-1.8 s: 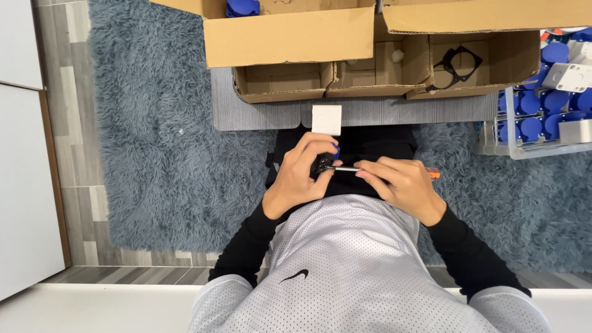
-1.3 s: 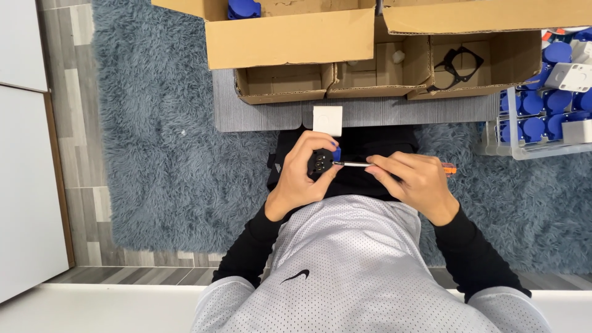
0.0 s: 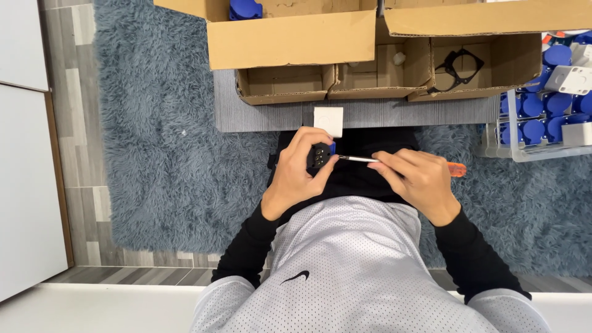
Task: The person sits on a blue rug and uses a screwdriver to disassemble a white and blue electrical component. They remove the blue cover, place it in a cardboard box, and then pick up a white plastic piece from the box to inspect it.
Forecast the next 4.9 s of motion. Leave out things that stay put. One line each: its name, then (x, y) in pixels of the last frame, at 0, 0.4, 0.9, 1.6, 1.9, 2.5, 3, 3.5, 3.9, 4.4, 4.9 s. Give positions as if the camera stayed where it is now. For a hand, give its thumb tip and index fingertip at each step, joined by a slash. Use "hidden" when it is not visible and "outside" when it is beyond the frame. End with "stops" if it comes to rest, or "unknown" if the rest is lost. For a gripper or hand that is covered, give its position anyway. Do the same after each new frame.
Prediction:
orange-handled screwdriver: (402, 164) (401, 164) (396, 166) (361, 178) stops
blue socket cover with black terminal block: (321, 155) (333, 161) (330, 164) (310, 153) (332, 153) (354, 169) (360, 163) (354, 163) (358, 162) (364, 158) (370, 150)
left hand: (336, 156)/(331, 144) (348, 164)/(343, 150) (343, 167)/(344, 156) (333, 161)/(321, 135) (329, 152)/(337, 138) (343, 151)/(363, 143) (344, 148)/(370, 156) (337, 140)/(368, 145) (339, 142)/(372, 142) (341, 140)/(369, 136) (360, 153)/(375, 115)
right hand: (376, 161)/(376, 156) (373, 160)/(373, 157) (368, 167)/(367, 162) (336, 182)/(335, 175) (349, 172)/(357, 141) (338, 176)/(347, 151) (395, 128)/(362, 141) (379, 160)/(354, 144) (364, 177)/(357, 136) (350, 186)/(369, 132) (355, 177)/(387, 128)

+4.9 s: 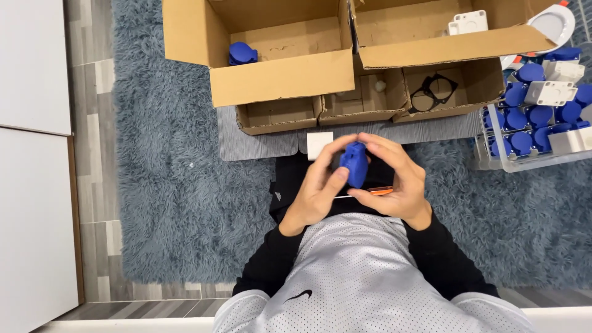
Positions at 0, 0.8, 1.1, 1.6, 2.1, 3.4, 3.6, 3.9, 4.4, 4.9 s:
blue socket cover with black terminal block: (354, 164) (356, 158) (356, 155) (355, 153) (358, 152) (245, 35) stops
white plastic socket housing: (319, 144) (319, 144) (319, 144) (319, 144) (319, 144) (319, 144) (319, 144) (321, 143) (333, 154) (350, 163)
left hand: (346, 167)/(357, 133) (349, 174)/(342, 131) (355, 171)/(347, 134) (350, 168)/(342, 128) (353, 174)/(344, 142) (255, 33)/(249, 24) (302, 107)/(297, 89) (325, 170)/(340, 147) (336, 167)/(330, 156) (353, 186)/(335, 158)
right hand: (344, 190)/(368, 143) (369, 158)/(372, 144) (376, 167)/(373, 136) (369, 164)/(373, 143) (375, 159)/(375, 134) (353, 177)/(348, 173) (352, 174)/(349, 170) (354, 171)/(349, 168) (363, 165)/(357, 156) (385, 167)/(361, 134)

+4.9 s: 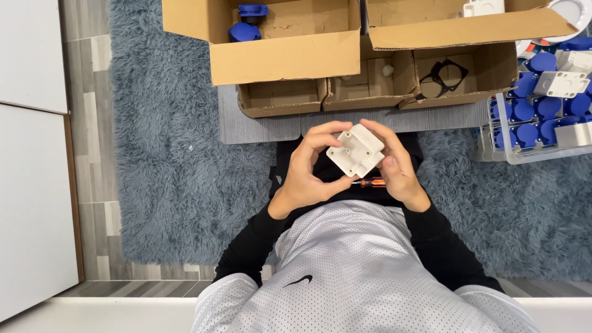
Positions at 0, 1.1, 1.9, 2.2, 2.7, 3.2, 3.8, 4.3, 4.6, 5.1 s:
white plastic socket housing: (355, 151) (361, 152) (356, 146) (356, 147) (362, 153) (366, 155) (385, 153) outside (385, 6) (378, 18)
left hand: (358, 174)/(341, 144) (352, 170)/(353, 118) (349, 169)/(345, 116) (359, 176)/(342, 116) (371, 182)/(341, 131) (368, 174)/(349, 134) (394, 168)/(390, 111) outside (379, 1)/outside outside/(412, 6)
right hand: (391, 156)/(367, 122) (349, 175)/(386, 132) (358, 176)/(389, 126) (364, 185)/(391, 128) (369, 175)/(390, 126) (361, 173)/(387, 127) (375, 167)/(407, 135) (383, 161)/(388, 141) (404, 158)/(409, 143) (547, 117)/(559, 107)

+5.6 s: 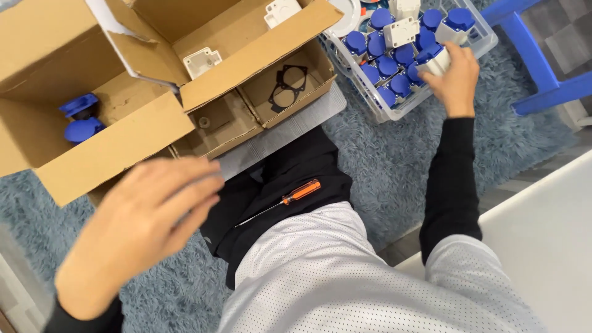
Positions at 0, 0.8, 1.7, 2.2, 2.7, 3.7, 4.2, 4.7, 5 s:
assembled white and blue socket: (434, 60) (232, 182) (234, 175) (239, 177) (240, 178) (240, 175) (239, 176) (231, 179) (228, 179)
small white cable gland cap: hidden (249, 170) (244, 167) hidden hidden (246, 169) (236, 160) (224, 150) (217, 143)
left hand: (212, 202)/(219, 180) (236, 186)/(229, 169) (238, 176)/(224, 185) (232, 180)/(232, 175) (228, 187)/(235, 180) (242, 182)/(227, 170) (230, 183)/(229, 174) (184, 178)/(188, 168) (194, 166)/(192, 164)
right hand: (418, 72)/(441, 44) (239, 189)/(229, 163) (242, 182)/(232, 159) (240, 186)/(233, 158) (241, 187)/(232, 158) (245, 182)/(238, 157) (240, 187)/(234, 158) (236, 193)/(230, 161) (233, 193)/(228, 161)

